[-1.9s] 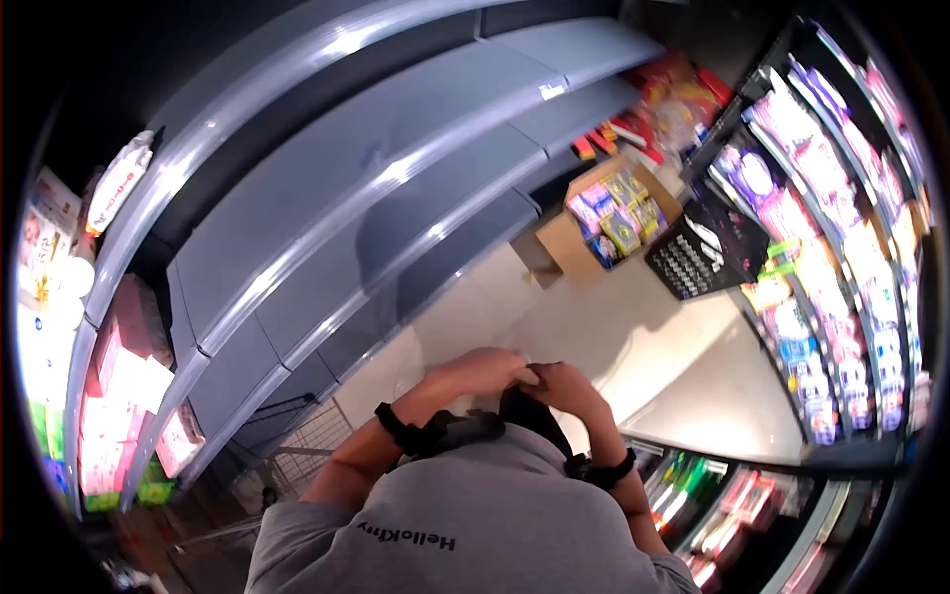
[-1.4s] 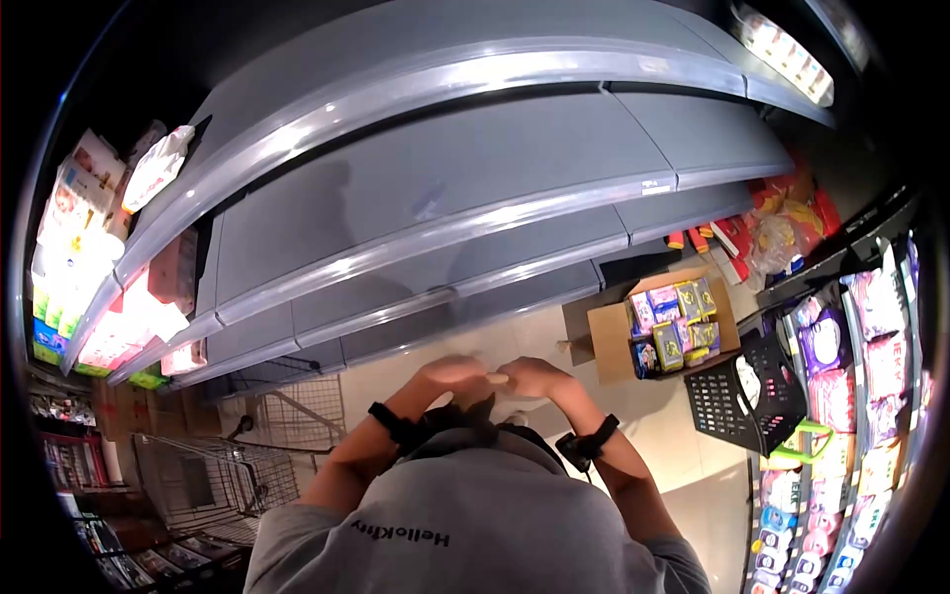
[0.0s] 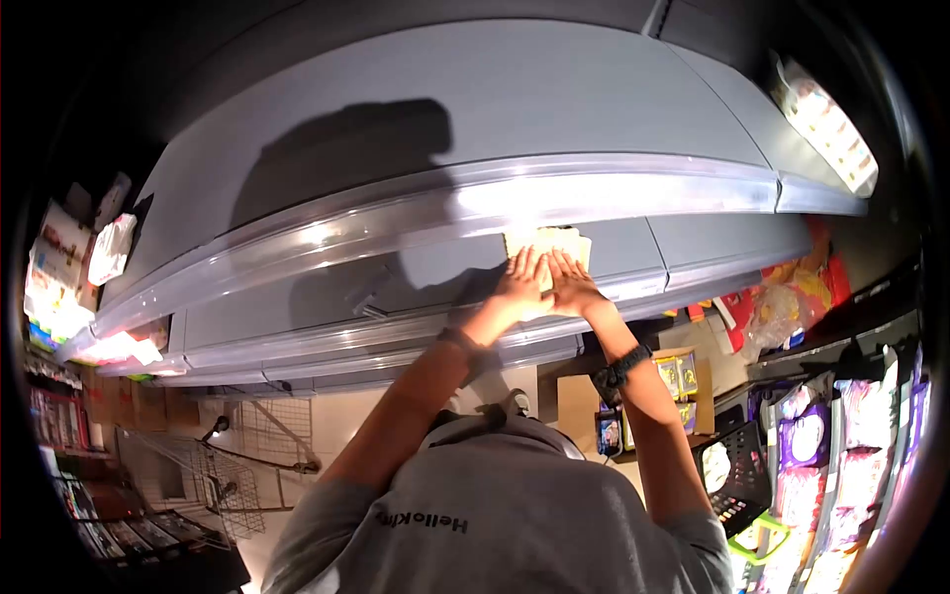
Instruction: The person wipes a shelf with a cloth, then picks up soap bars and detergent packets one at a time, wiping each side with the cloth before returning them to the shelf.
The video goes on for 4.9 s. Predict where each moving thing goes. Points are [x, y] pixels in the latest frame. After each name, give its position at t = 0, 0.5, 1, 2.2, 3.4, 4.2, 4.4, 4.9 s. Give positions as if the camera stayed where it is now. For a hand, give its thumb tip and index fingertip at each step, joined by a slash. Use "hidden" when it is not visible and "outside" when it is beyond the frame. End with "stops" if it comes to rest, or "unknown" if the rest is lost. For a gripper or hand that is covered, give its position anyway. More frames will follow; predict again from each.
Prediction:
tan cloth: [548, 252] [391, 278] [426, 262] [421, 275] [424, 280] [425, 278] [437, 271] [559, 259]
clear plastic shelf divider: [368, 293] [368, 293] [368, 293] [316, 297] [304, 320] [293, 324] stops
left hand: [550, 293]/[541, 250] [414, 318]/[391, 290] [443, 304]/[419, 272] [324, 304]/[302, 291] [286, 322]/[290, 329] [352, 306]/[345, 293] [458, 317]/[440, 274] [549, 304]/[558, 263]
right hand: [539, 304]/[550, 251] [419, 333]/[395, 280] [445, 317]/[429, 263] [423, 301]/[426, 278] [428, 295]/[431, 281] [425, 301]/[429, 280] [449, 309]/[445, 275] [548, 298]/[562, 268]

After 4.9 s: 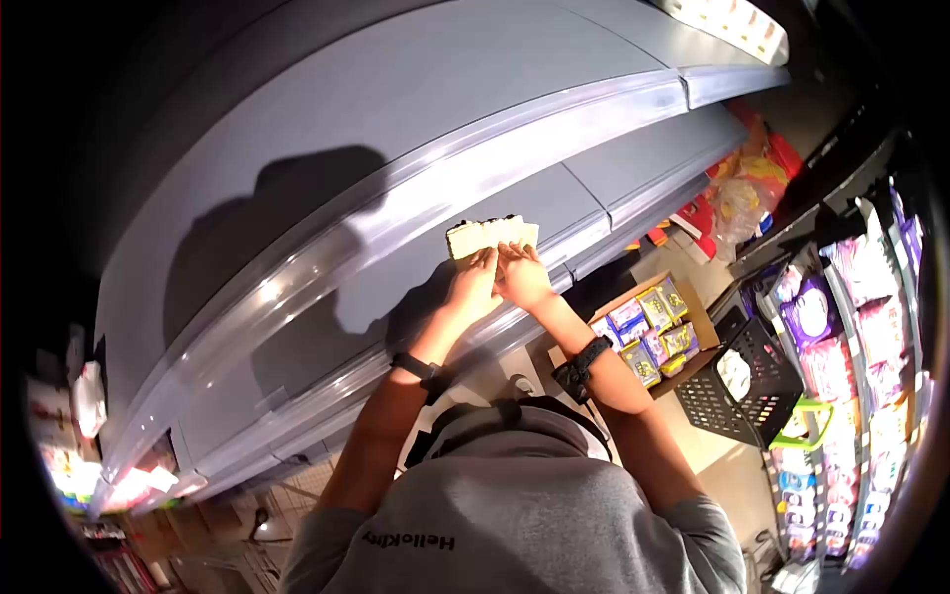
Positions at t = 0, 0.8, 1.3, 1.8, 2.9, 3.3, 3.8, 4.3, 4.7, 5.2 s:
tan cloth: [491, 241] [427, 286] [513, 239] [479, 262] [644, 560] outside hidden hidden hidden hidden
left hand: [498, 289]/[491, 245] [434, 330]/[425, 304] [518, 275]/[516, 250] [476, 288]/[478, 268] [650, 560]/[651, 562] outside unknown
right hand: [495, 282]/[499, 248] [442, 314]/[438, 307] [531, 256]/[522, 250] [493, 284]/[485, 272] [635, 560]/[630, 560] outside unknown

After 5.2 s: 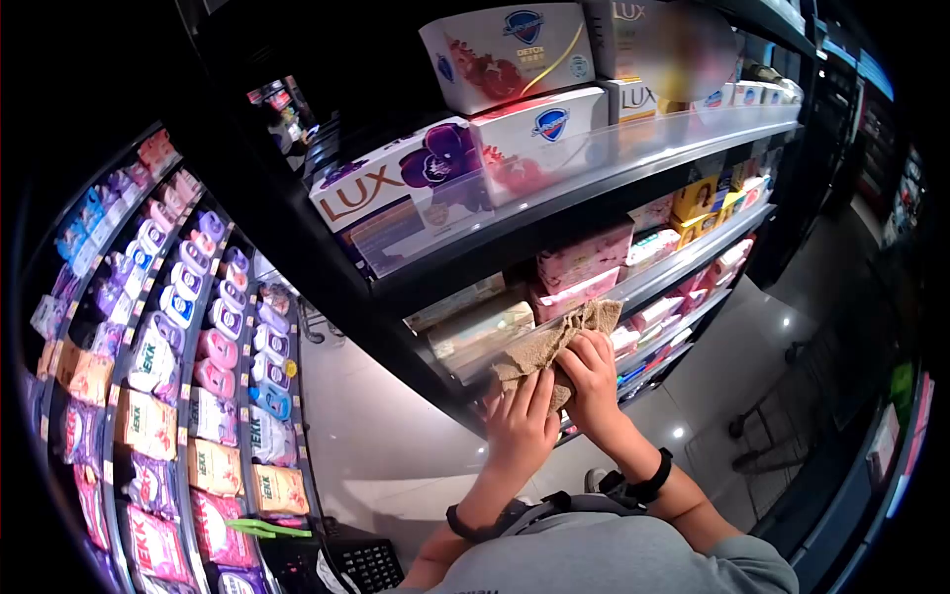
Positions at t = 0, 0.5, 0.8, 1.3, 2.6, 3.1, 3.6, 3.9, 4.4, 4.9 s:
tan cloth: [552, 352] [561, 359] [556, 365] [659, 405] [618, 441] [593, 434] [607, 419] [623, 401] [623, 461] [599, 292]
cream floral soap pack: [454, 300] [454, 300] [483, 284] [530, 312] [565, 333] [513, 291] [483, 282] [494, 282] [474, 294] [474, 294]
left hand: [546, 407]/[546, 366] [512, 341]/[522, 306] [471, 295]/[468, 260] [497, 340]/[519, 301] [574, 362]/[550, 302] [520, 307]/[492, 301] [486, 284]/[469, 256] [513, 271]/[487, 259] [624, 440]/[617, 405] [594, 349]/[593, 326]
right hand: [555, 371]/[557, 351] [577, 364]/[567, 344] [586, 362]/[567, 338] [642, 383]/[634, 346] [587, 387]/[565, 359] [605, 419]/[584, 381] [629, 405]/[623, 386] [634, 396]/[627, 377] [616, 442]/[607, 421] [620, 336]/[609, 320]

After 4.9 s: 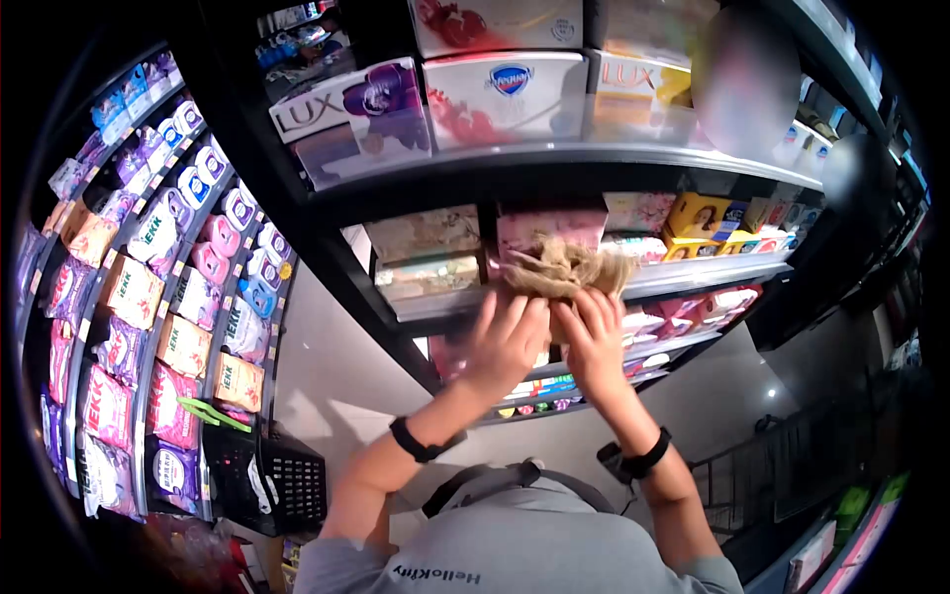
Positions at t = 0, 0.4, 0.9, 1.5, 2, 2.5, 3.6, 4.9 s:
tan cloth: [561, 276] [554, 294] [490, 311] [492, 304] [578, 295] [577, 293] [585, 293] [642, 301]
left hand: [536, 330]/[542, 307] [518, 327]/[533, 305] [466, 351]/[473, 323] [475, 339]/[474, 310] [551, 335]/[563, 309] [548, 336]/[558, 309] [570, 328]/[574, 295] [622, 337]/[622, 327]
right hand: [570, 328]/[562, 307] [546, 326]/[548, 296] [496, 347]/[486, 319] [499, 343]/[486, 314] [586, 330]/[578, 304] [579, 319]/[577, 305] [588, 332]/[587, 296] [651, 330]/[649, 301]

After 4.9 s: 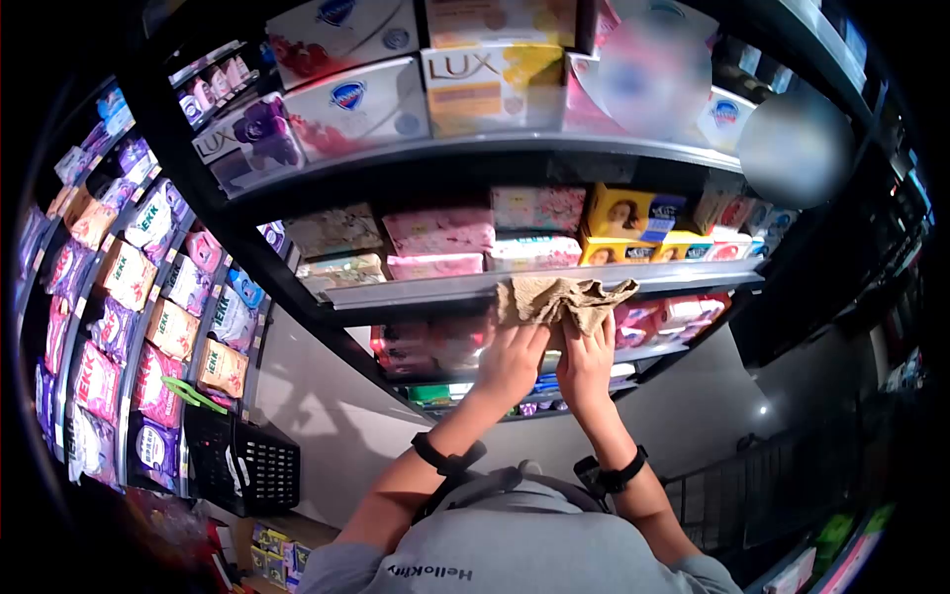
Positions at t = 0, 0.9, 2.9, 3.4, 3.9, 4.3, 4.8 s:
tan cloth: [561, 304] [502, 295] hidden hidden hidden [529, 294] [464, 299]
left hand: [540, 341]/[540, 330] [483, 331]/[482, 318] unknown
right hand: [570, 336]/[565, 304] [514, 326]/[506, 302] unknown

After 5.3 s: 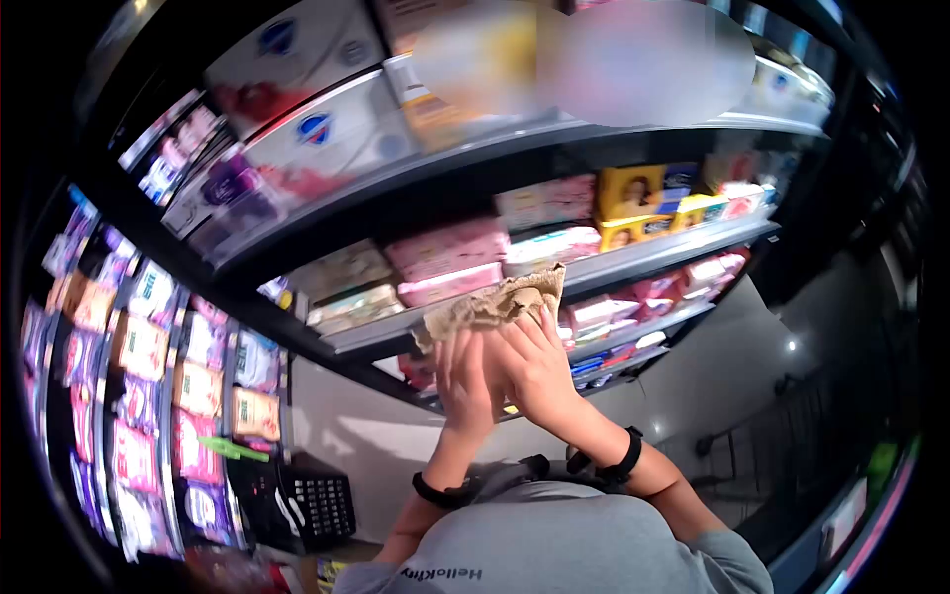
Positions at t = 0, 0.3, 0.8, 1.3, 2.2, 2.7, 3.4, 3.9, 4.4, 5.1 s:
tan cloth: [493, 310] [589, 290] [500, 315] [468, 317] [496, 311] [449, 333] [638, 289] [535, 390] [626, 405] [614, 397]
white and red wrapped soap bar: [485, 348] [485, 348] [485, 348] [485, 348] [485, 348] [485, 348] [485, 348] [485, 348] [494, 346] [567, 415]
left hand: [506, 363]/[478, 331] [552, 334]/[558, 298] [494, 372]/[480, 351] [489, 360]/[478, 333] [498, 342]/[485, 310] [464, 360]/[448, 337] [629, 331]/[635, 303] [533, 421]/[529, 401] [500, 370]/[494, 333] [595, 443]/[558, 385]
right hand: [502, 362]/[491, 328] [593, 327]/[589, 294] [498, 359]/[496, 319] [485, 363]/[475, 336] [508, 353]/[500, 317] [474, 371]/[459, 345] [628, 322]/[633, 294] [549, 406]/[535, 396] [633, 381]/[628, 394] [626, 432]/[598, 442]

